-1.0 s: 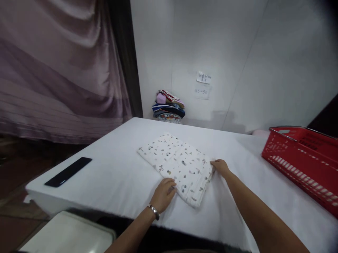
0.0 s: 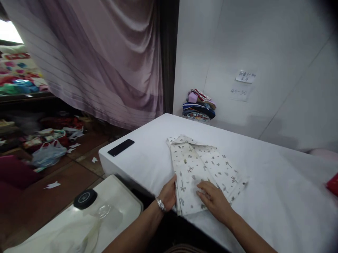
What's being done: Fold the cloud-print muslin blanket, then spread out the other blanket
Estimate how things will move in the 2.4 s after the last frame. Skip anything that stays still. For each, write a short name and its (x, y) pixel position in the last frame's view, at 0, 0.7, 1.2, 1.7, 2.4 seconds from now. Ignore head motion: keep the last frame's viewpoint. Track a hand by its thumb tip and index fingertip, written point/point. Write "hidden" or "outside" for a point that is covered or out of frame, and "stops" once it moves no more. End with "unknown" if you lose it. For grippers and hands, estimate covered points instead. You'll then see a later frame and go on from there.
white printed muslin blanket: (203, 172) (204, 169) (204, 174) (208, 177) (181, 171)
left hand: (179, 174)/(189, 177) (183, 172)/(194, 175) (184, 177)/(191, 178) (181, 181)/(186, 180) unknown
right hand: (200, 193)/(196, 189) (191, 200)/(185, 192) (207, 178)/(205, 181) (254, 179)/(245, 178) (218, 180)/(214, 173)

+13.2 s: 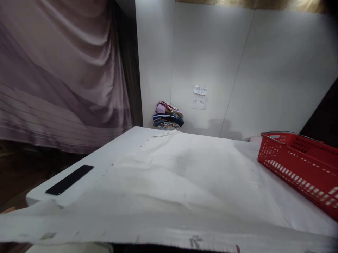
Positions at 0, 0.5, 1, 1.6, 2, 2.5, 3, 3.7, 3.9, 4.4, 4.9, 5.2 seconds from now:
white printed muslin blanket: hidden hidden (202, 151) (195, 156) (193, 162) (186, 187) (187, 180) (199, 175) (200, 172) (200, 170) (200, 165) (198, 167)

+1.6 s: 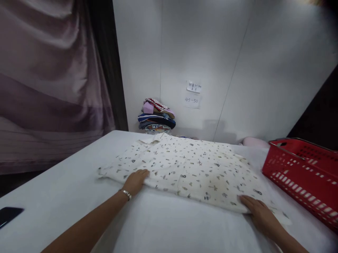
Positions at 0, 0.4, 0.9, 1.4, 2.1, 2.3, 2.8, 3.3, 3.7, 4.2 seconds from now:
white printed muslin blanket: (190, 171) (187, 185) (179, 224) (179, 218) (195, 196) (196, 193) (196, 193) (196, 184) (194, 186) (194, 183)
left hand: (139, 182)/(150, 174) (118, 207)/(130, 203) outside unknown
right hand: (254, 215)/(239, 199) (287, 246)/(268, 232) unknown

